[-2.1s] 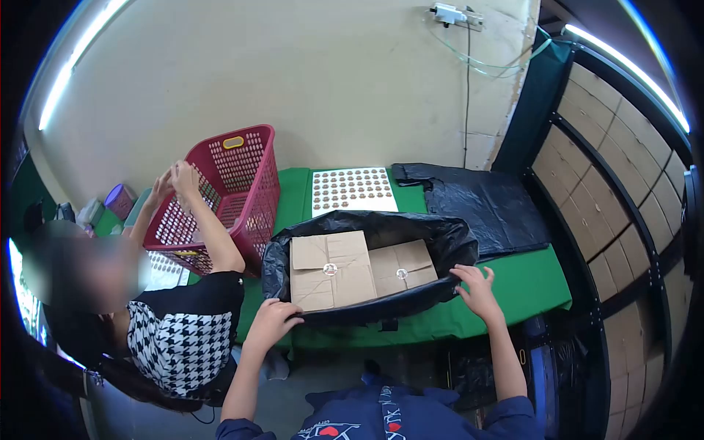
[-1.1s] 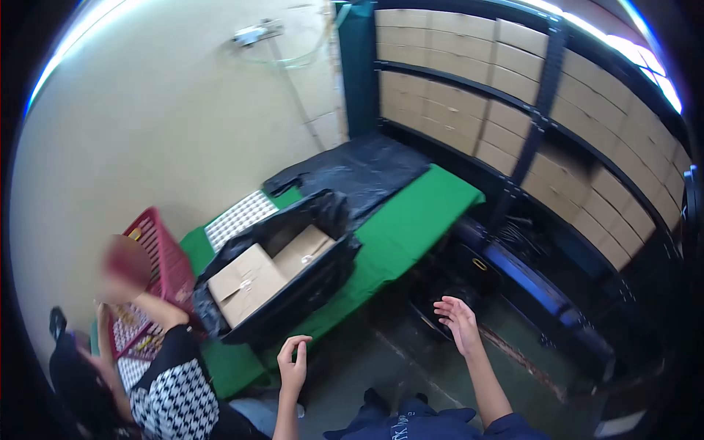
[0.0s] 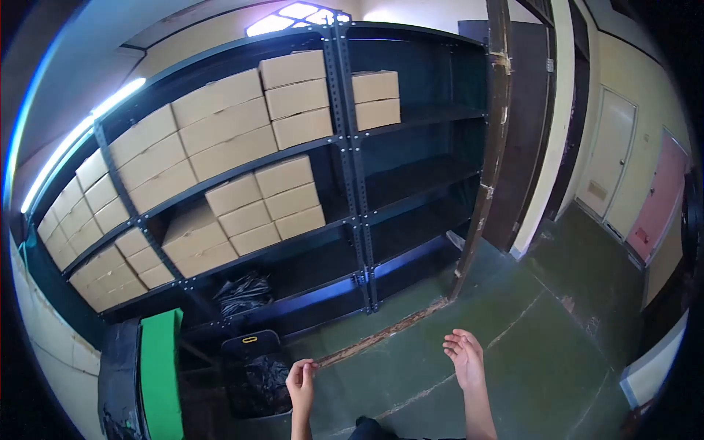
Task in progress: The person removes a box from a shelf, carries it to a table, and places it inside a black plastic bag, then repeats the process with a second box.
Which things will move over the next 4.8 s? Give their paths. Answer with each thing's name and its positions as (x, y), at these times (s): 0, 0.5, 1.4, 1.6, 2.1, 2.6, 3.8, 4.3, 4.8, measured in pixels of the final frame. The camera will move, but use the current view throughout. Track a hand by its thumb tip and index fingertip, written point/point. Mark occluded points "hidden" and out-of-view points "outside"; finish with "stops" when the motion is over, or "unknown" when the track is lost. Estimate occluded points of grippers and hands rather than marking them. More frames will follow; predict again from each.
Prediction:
cardboard box with round sticker: (375, 86) (375, 86) (375, 86) (375, 86) (374, 77) (396, 76) (390, 99) (347, 131) (233, 273)
left hand: (307, 364)/(313, 362) (338, 267)/(345, 270) (343, 164)/(353, 169) (351, 135)/(359, 137) (367, 125)/(367, 128) (368, 125)/(363, 124) (364, 101)/(359, 96) (322, 142)/(306, 140) unknown
right hand: (466, 337)/(455, 332) (457, 254)/(451, 252) (403, 133)/(402, 130) (394, 99)/(401, 87) (386, 87)/(390, 70) (419, 92)/(432, 78) (443, 107)/(430, 102) (395, 125)/(375, 125) (257, 206)/(236, 223)

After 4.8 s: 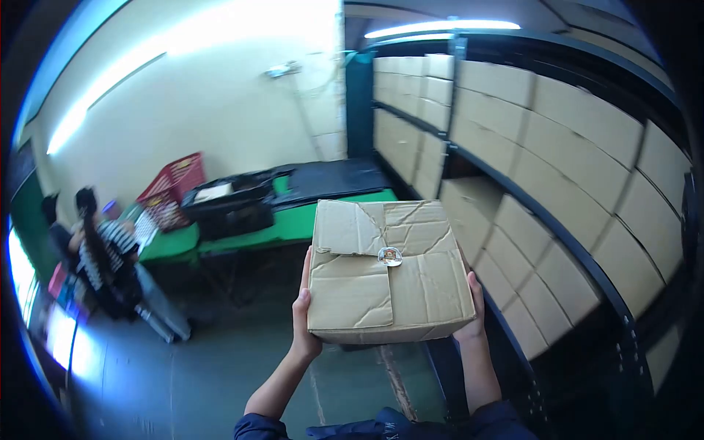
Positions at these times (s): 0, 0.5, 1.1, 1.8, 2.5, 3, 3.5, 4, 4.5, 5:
cardboard box with round sticker: (387, 269) (292, 240) (255, 207) (232, 182) (240, 175) (254, 188) (253, 191) (252, 190) (242, 177) (249, 188)
right hand: (476, 271)/(450, 252) (346, 217)/(330, 206) (289, 181)/(281, 182) unknown

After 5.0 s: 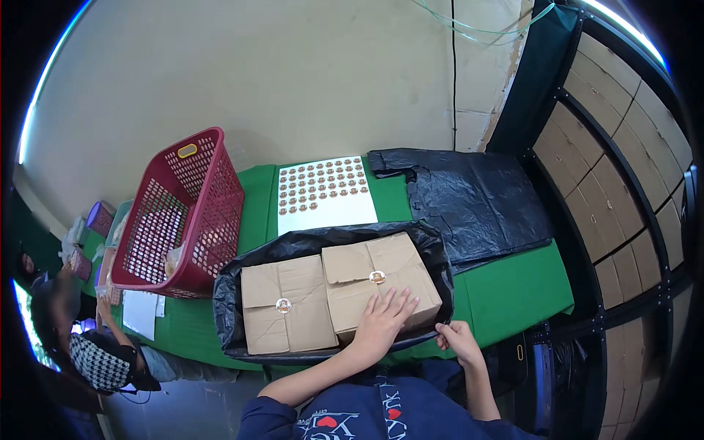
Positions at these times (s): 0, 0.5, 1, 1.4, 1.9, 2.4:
left hand: (401, 326)/(415, 298) (380, 317)/(380, 292) (331, 325)/(314, 281) (330, 337)/(309, 289) unknown
right hand: (436, 325)/(436, 339) (450, 311)/(448, 326) (380, 313)/(379, 277) unknown

